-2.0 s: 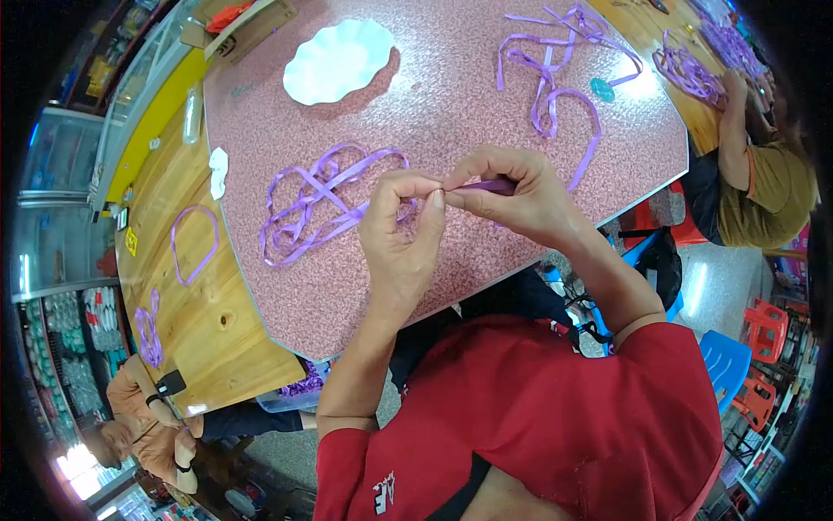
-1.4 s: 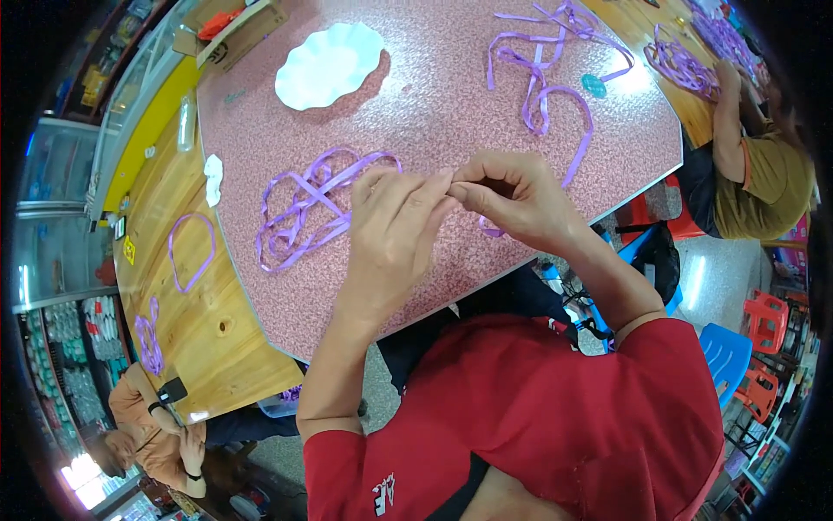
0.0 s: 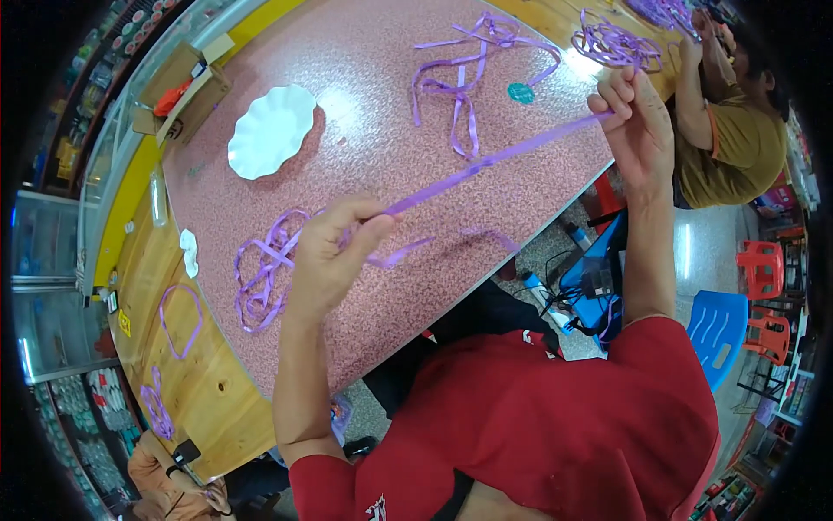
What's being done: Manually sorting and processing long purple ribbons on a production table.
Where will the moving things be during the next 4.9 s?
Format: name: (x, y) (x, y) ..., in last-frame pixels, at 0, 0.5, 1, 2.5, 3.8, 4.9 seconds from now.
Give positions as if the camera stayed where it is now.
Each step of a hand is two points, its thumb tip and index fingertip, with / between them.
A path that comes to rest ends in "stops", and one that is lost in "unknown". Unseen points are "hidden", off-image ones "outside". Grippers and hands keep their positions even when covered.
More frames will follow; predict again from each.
long purple satin ribbon: (384, 215) (327, 246) (272, 271) stops
left hand: (385, 224)/(391, 216) (267, 284)/(271, 282) (340, 267)/(340, 264) (317, 264)/(326, 263) (283, 285)/(280, 271) (314, 261)/(325, 251)
right hand: (649, 82)/(633, 79) (597, 83)/(588, 85) (343, 276)/(321, 256) (353, 264)/(345, 255) (330, 236)/(322, 230) (347, 262)/(334, 255)

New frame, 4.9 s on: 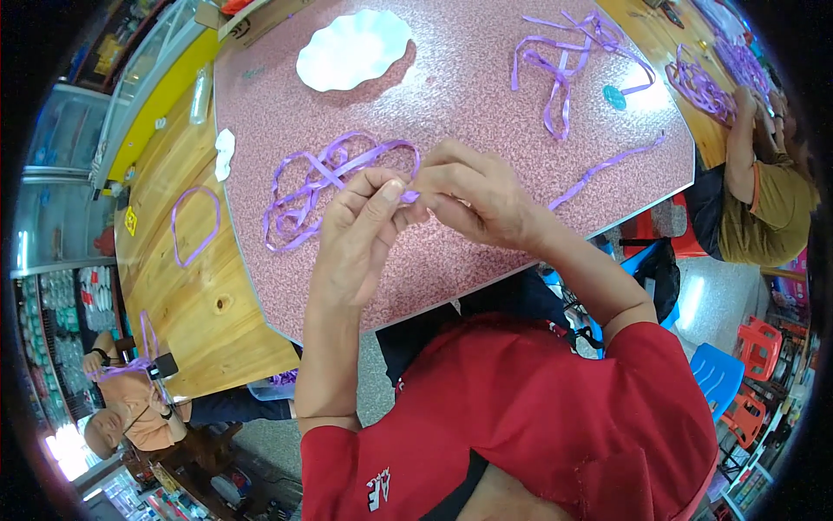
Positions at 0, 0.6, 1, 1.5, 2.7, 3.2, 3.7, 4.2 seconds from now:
left hand: (392, 185)/(405, 178) (400, 184)/(398, 174) (402, 182)/(408, 174) (404, 180)/(395, 168) (405, 182)/(401, 175) (413, 185)/(408, 180) (422, 194)/(416, 189) (431, 198)/(425, 181)
right hand: (427, 196)/(420, 184) (423, 189)/(422, 177) (421, 178)/(421, 176) (426, 169)/(422, 171) (428, 176)/(420, 172) (436, 187)/(433, 183) (439, 191)/(434, 186) (448, 192)/(445, 185)

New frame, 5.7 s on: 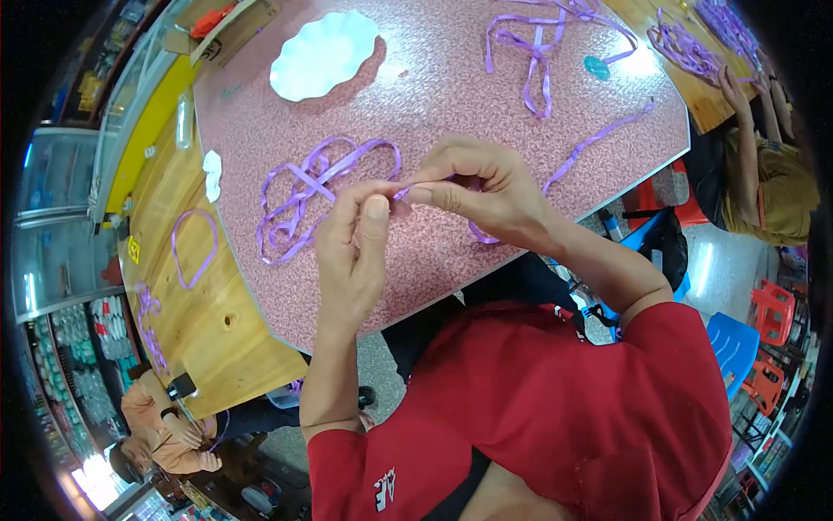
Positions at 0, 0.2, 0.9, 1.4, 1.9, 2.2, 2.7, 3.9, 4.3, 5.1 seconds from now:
long purple satin ribbon: (325, 190) (323, 189) (326, 188) (363, 199) (352, 201) (357, 200) (357, 200) (366, 178) (389, 171) (388, 171)
left hand: (387, 198)/(399, 195) (391, 206)/(384, 194) (395, 207)/(392, 197) (327, 217)/(323, 205) (467, 207)/(471, 169) (491, 214)/(506, 189) (264, 244)/(259, 235) (563, 235)/(565, 186) (528, 139)/(561, 117) (515, 149)/(540, 131)
right hand: (421, 202)/(409, 190) (421, 200)/(411, 191) (424, 205)/(421, 198) (510, 167)/(495, 151) (565, 170)/(564, 158) (511, 207)/(500, 203) (543, 163)/(537, 165) (600, 139)/(579, 110) (568, 170)/(561, 140) (553, 174)/(538, 129)

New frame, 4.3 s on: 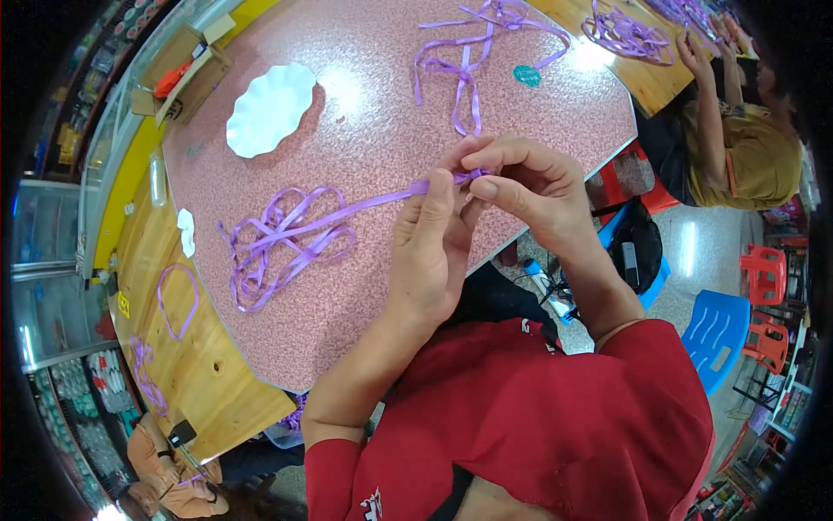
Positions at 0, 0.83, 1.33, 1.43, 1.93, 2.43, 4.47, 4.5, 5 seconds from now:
long purple satin ribbon: (316, 224) (317, 223) (314, 224) (313, 223) (310, 225) (312, 224) (320, 218) (319, 218) (299, 182)
left hand: (436, 171)/(473, 140) (428, 182)/(455, 158) (422, 175)/(459, 151) (426, 181)/(458, 153) (446, 178)/(457, 161) (450, 184)/(445, 172) (448, 188)/(455, 177) (440, 183)/(455, 174) (252, 191)/(274, 168)
right hand: (482, 192)/(470, 164) (466, 199)/(445, 159) (476, 187)/(461, 148) (478, 185)/(462, 153) (473, 187)/(462, 159) (475, 185)/(475, 165) (469, 201)/(451, 179) (471, 199)/(452, 178) (626, 118)/(620, 108)

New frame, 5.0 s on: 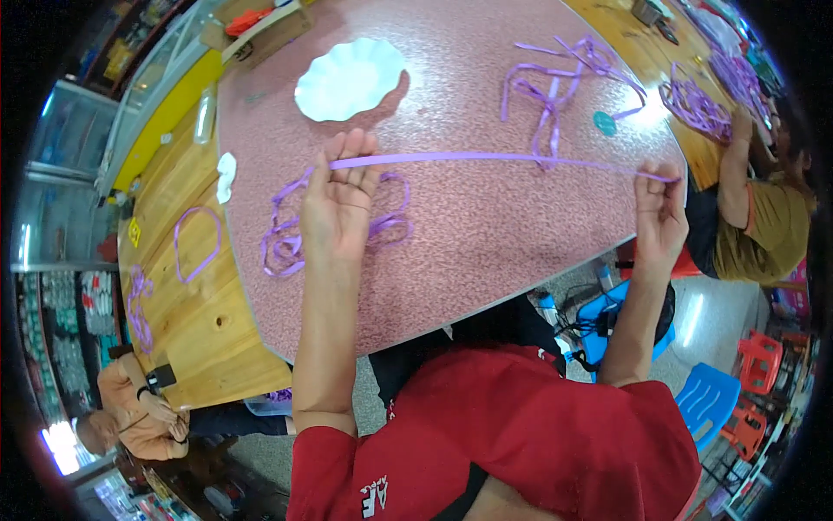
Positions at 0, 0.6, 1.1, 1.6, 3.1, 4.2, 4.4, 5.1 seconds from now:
long purple satin ribbon: (371, 162) (324, 211) (337, 218) (329, 210) (341, 207) (346, 211) stops
left hand: (316, 155)/(344, 139) (392, 181)/(412, 179) (440, 211)/(441, 197) (424, 205)/(421, 187) (445, 207)/(444, 192) (452, 206)/(444, 199) (447, 211)/(441, 204) (447, 221)/(443, 207)
right hand: (683, 188)/(680, 178) (564, 173)/(555, 159) (449, 202)/(440, 190) (449, 204)/(435, 176) (470, 195)/(461, 182) (466, 205)/(461, 192) (465, 211)/(458, 197) (472, 223)/(462, 204)

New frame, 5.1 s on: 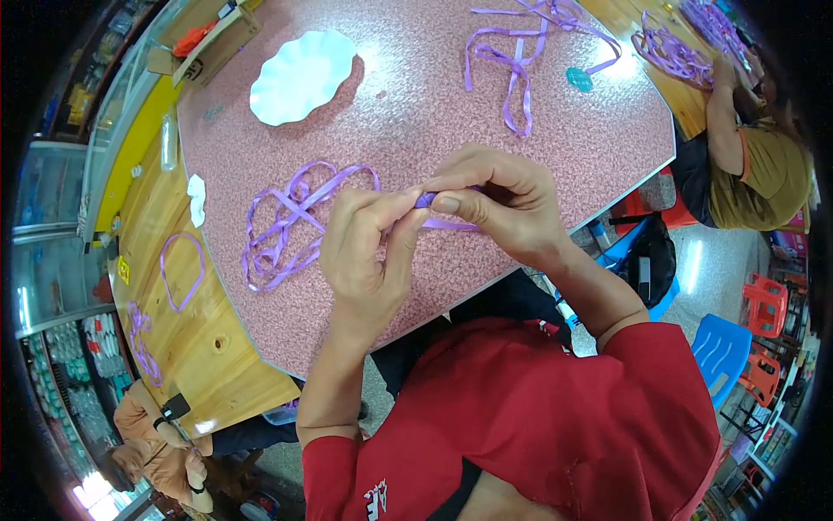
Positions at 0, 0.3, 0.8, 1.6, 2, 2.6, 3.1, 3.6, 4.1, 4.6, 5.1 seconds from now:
long purple satin ribbon: (312, 220) (313, 221) (320, 221) (338, 221) (284, 210) (281, 215) (286, 215) (285, 214) (290, 214) (291, 211) (276, 234)
left hand: (419, 210)/(410, 197) (429, 212)/(415, 200) (442, 223)/(429, 214) (302, 226)/(297, 210) (368, 225)/(363, 202) (359, 229)/(342, 213) (375, 227)/(362, 206) (379, 227)/(365, 213) (386, 221)/(374, 214) (371, 214)/(371, 190) (328, 183)/(344, 175)
right hand: (445, 209)/(431, 189) (449, 215)/(431, 192) (454, 234)/(440, 211) (542, 98)/(535, 90) (410, 200)/(390, 172) (386, 226)/(364, 204) (400, 214)/(379, 200) (408, 224)/(388, 207) (409, 219)/(397, 207) (402, 212)/(386, 193) (400, 223)/(375, 204)

